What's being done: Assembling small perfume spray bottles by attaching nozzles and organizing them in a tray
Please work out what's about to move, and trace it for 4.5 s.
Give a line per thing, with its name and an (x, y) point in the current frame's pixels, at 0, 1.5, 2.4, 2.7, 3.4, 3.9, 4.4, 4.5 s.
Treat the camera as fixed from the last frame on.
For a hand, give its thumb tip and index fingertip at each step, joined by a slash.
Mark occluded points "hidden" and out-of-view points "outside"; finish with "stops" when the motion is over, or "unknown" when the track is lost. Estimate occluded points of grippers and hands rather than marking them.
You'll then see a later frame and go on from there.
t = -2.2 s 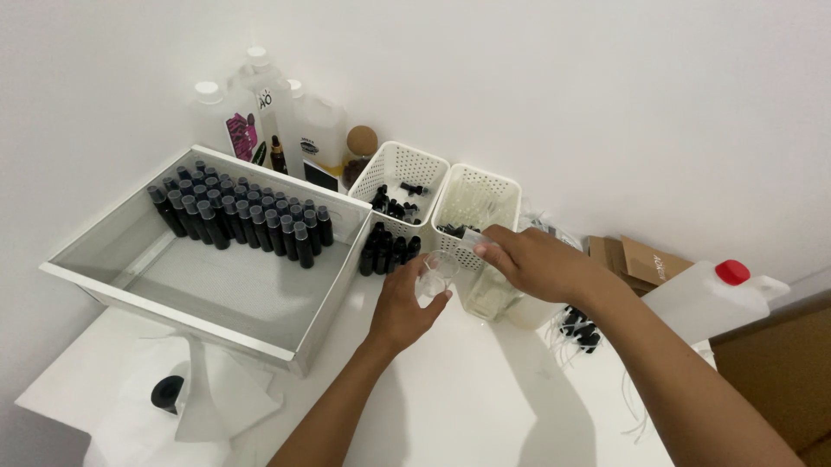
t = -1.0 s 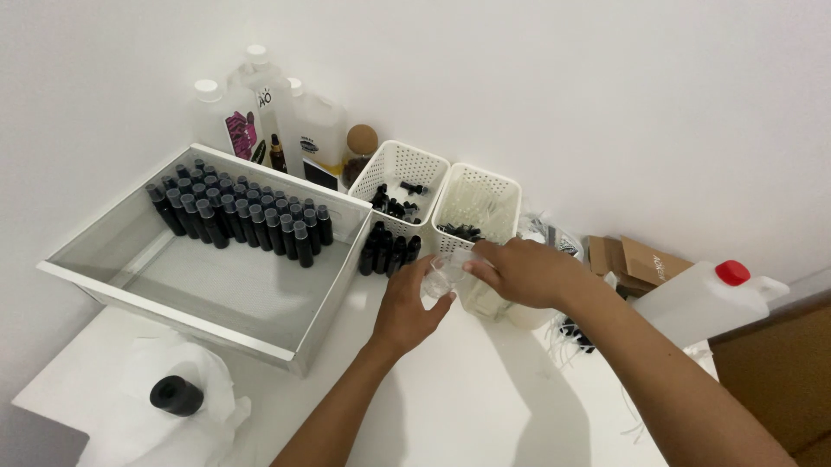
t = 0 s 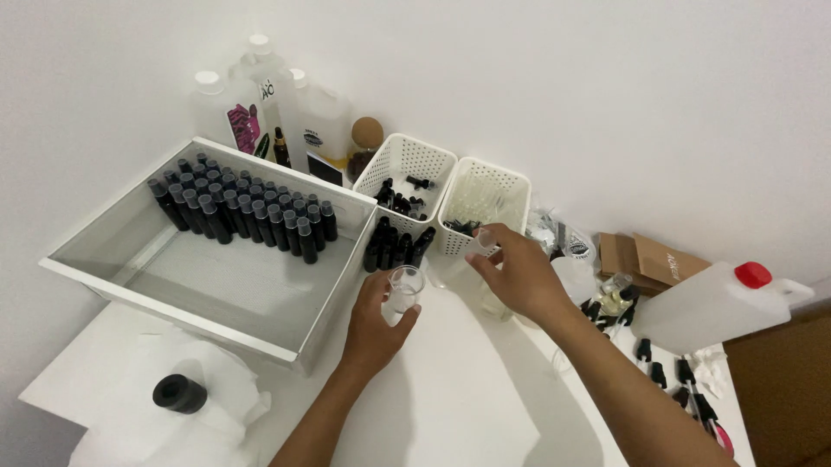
small clear beaker: (403, 291) (515, 323) (533, 262) (517, 236) (500, 220) (516, 236) (512, 250) (512, 249)
small black perfume bottle: (422, 244) (419, 262) (445, 262) (452, 247) (458, 240) (424, 240) (432, 242) (431, 242)
left hand: (417, 308)/(401, 274) (427, 292)/(441, 271) (446, 248)/(452, 235) (446, 241)/(462, 229) (464, 241)/(470, 218) (431, 242)/(430, 220) (438, 245)/(436, 221) (437, 244)/(436, 221)
right hand: (471, 258)/(474, 235) (501, 339)/(521, 307) (523, 282)/(549, 240) (512, 259)/(522, 206) (507, 238)/(505, 193) (512, 250)/(526, 215) (509, 268)/(517, 228) (512, 267)/(522, 227)

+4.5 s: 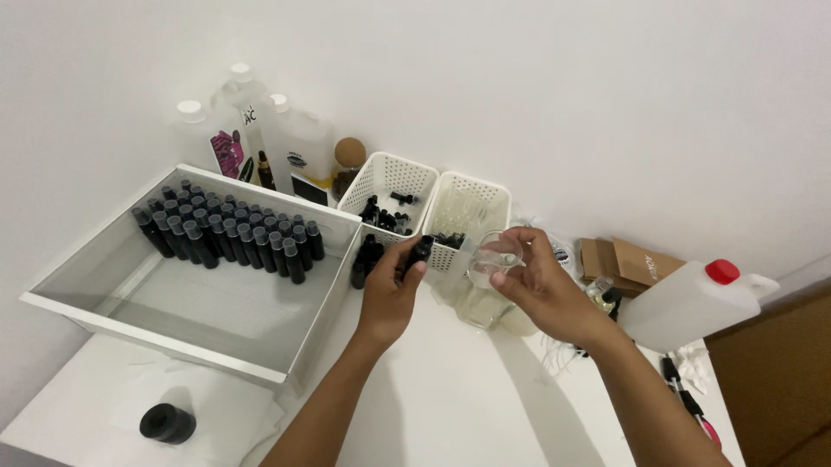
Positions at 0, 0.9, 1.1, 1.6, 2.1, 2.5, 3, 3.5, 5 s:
small clear beaker: (493, 259) (482, 222) (478, 220) (476, 219) (475, 218) (473, 218) (472, 215) (470, 214) (465, 215)
small black perfume bottle: (415, 257) (442, 243) (444, 241) (444, 243) stops
left hand: (421, 259)/(420, 236) (451, 251)/(450, 225) (452, 247)/(452, 223) (452, 249)/(450, 224) (451, 251)/(450, 225) (450, 251)/(449, 226) stops
right hand: (494, 277)/(502, 238) (486, 236)/(481, 195) (485, 232)/(476, 191) (481, 232)/(472, 194) (484, 231)/(471, 195) (483, 230)/(467, 194) (484, 229)/(464, 196) (482, 230)/(462, 196) (480, 231)/(456, 197)

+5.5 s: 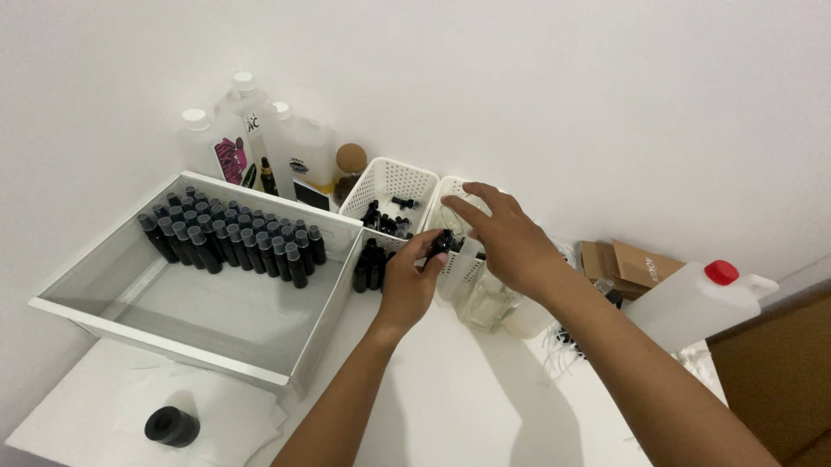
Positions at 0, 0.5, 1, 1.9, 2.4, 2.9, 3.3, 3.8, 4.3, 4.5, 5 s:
small clear beaker: (462, 218) (458, 221) (491, 230) (517, 382) stops
small black perfume bottle: (438, 248) (434, 250) (430, 248) (418, 254) (423, 256) (437, 269) (443, 278) (434, 262) (430, 253) (435, 264) (458, 290)
black spray nozzle with dip tube: hidden hidden (644, 366) (648, 376) (674, 355) (565, 299) (506, 283) (466, 240) (453, 237) (455, 249) (473, 246)
left hand: (445, 255)/(443, 229) (442, 258)/(441, 234) (435, 254)/(430, 231) (422, 261)/(413, 239) (428, 264)/(423, 241) (445, 276)/(443, 251) (450, 285)/(459, 261) (444, 265)/(450, 243) (439, 249)/(444, 243) (450, 266)/(453, 249) (460, 250)/(470, 279)
right hand: (485, 240)/(453, 209) (496, 247)/(440, 210) (495, 252)/(503, 205) (644, 384)/(656, 371) (666, 356)/(692, 345) (567, 310)/(576, 302) (505, 296)/(510, 277) (453, 241)/(467, 245) (457, 244)/(455, 232) (456, 241)/(482, 273) (471, 255)/(471, 262)

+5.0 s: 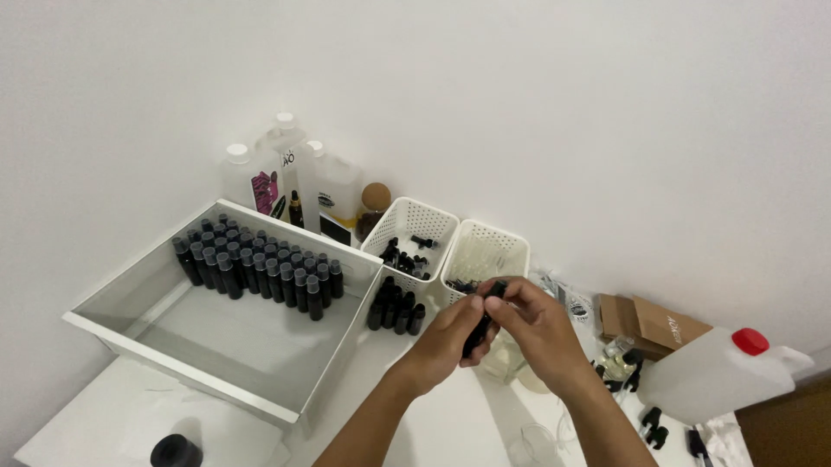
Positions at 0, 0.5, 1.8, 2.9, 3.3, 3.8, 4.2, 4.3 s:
small black perfume bottle: (475, 336) (491, 335) (545, 300) (475, 307) (440, 289) (383, 269) (254, 266) (252, 272)
black spray nozzle with dip tube: (495, 294) (516, 290) (545, 253) (469, 272) (434, 257) hidden hidden hidden
small clear spray cap: hidden hidden hidden (425, 230) (432, 247) (383, 251) (252, 242) (250, 244)
left hand: (479, 296)/(488, 325) (501, 317)/(516, 322) (423, 268)/(430, 270) (411, 211)/(433, 215) (415, 224)/(448, 227) (375, 235)/(388, 226) (263, 243)/(271, 246) (269, 259)/(266, 261)
right hand: (491, 302)/(490, 309) (513, 291)/(486, 301) (554, 307)/(559, 280) (482, 325)/(481, 299) (443, 305)/(453, 290) (441, 302)/(450, 302) (517, 365)/(500, 358) (536, 385)/(517, 376)

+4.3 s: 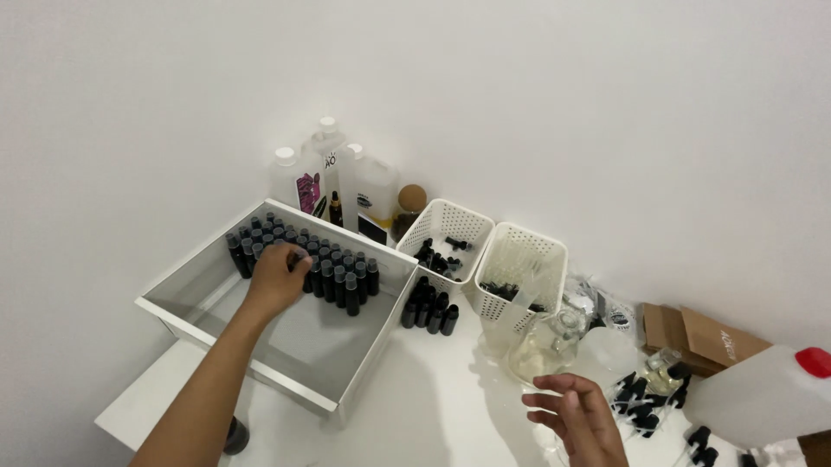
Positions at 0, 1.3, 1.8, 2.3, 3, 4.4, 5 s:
clear plastic graduated cylinder: (514, 315) (514, 315) (495, 334) (490, 333) (490, 325) stops
small clear spray cap: (294, 242) (283, 262) stops
square clear glass bottle: (547, 348) (547, 348) (544, 347) (529, 362) (566, 353) stops
left hand: (310, 257)/(308, 258) (492, 352)/(487, 325) (482, 369)/(472, 359) (477, 370)/(469, 349) (471, 358)/(468, 342) stops
right hand: (572, 394)/(553, 383) (579, 364)/(587, 340) (530, 376)/(578, 320) (517, 370)/(555, 326) (559, 347)/(587, 291) (545, 354)/(528, 298) (544, 351)/(523, 295)

